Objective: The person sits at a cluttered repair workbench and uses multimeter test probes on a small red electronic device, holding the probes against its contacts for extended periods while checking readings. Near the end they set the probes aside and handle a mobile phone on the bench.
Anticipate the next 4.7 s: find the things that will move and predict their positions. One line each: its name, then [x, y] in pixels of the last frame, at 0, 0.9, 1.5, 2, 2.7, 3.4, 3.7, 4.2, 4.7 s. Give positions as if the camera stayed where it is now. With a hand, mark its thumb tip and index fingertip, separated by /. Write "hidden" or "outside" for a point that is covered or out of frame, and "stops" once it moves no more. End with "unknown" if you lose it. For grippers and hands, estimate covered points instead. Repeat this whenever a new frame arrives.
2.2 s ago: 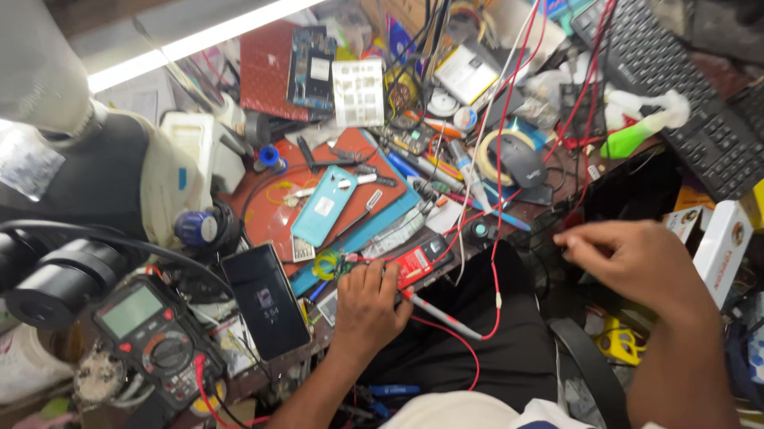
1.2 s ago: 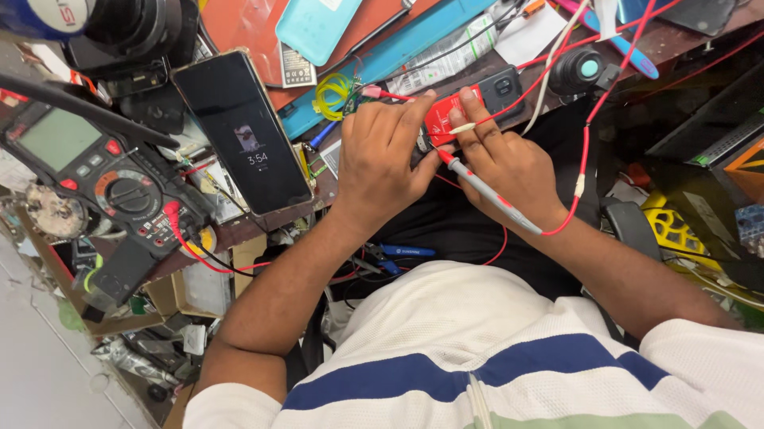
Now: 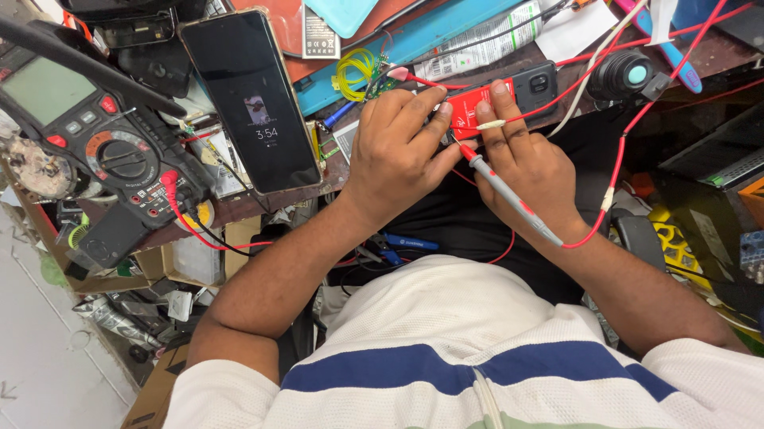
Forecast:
small black phone with red battery: [480, 110] [461, 99] [454, 86] [459, 85] [462, 87] [465, 87] [466, 88] [464, 86] [469, 75]
grey and red test probe: [510, 195] [487, 180] [477, 167] [482, 165] [488, 168] [494, 170] [496, 170] [497, 164] [496, 153]
left hand: [458, 146]/[448, 107] [442, 135]/[437, 96] [436, 125]/[429, 85] [440, 125]/[435, 84] [443, 125]/[439, 84] [449, 125]/[443, 85] [449, 125]/[443, 85] [448, 124]/[442, 83] [451, 120]/[444, 77]
right hand: [486, 153]/[486, 106] [459, 150]/[466, 100] [459, 152]/[459, 89] [465, 150]/[464, 87] [467, 151]/[469, 88] [472, 153]/[471, 92] [473, 153]/[472, 92] [475, 150]/[468, 96] [477, 144]/[475, 77]

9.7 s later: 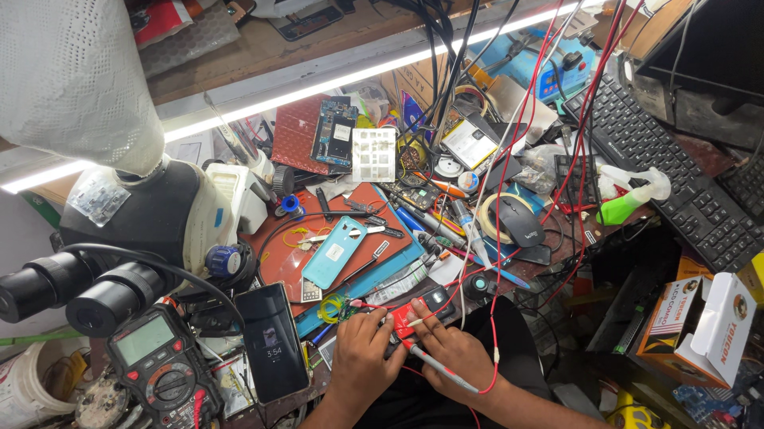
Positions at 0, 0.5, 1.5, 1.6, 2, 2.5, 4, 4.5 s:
small black phone with red battery: [408, 317] [408, 314] [403, 300] [400, 295] [399, 285] stops
grey and red test probe: [441, 368] [441, 367] [435, 333] [432, 324] [430, 305] [427, 310] stops
left hand: [403, 346]/[391, 318] [403, 346]/[390, 317] [399, 329]/[389, 305] [399, 322]/[388, 300] [403, 311]/[385, 291] [400, 317]/[385, 298] stops
right hand: [431, 363]/[415, 317] [431, 364]/[416, 318] [433, 340]/[412, 298] [433, 328]/[408, 292] [432, 312]/[402, 276] [430, 315]/[401, 279] [426, 322]/[400, 283] [425, 321]/[398, 287]

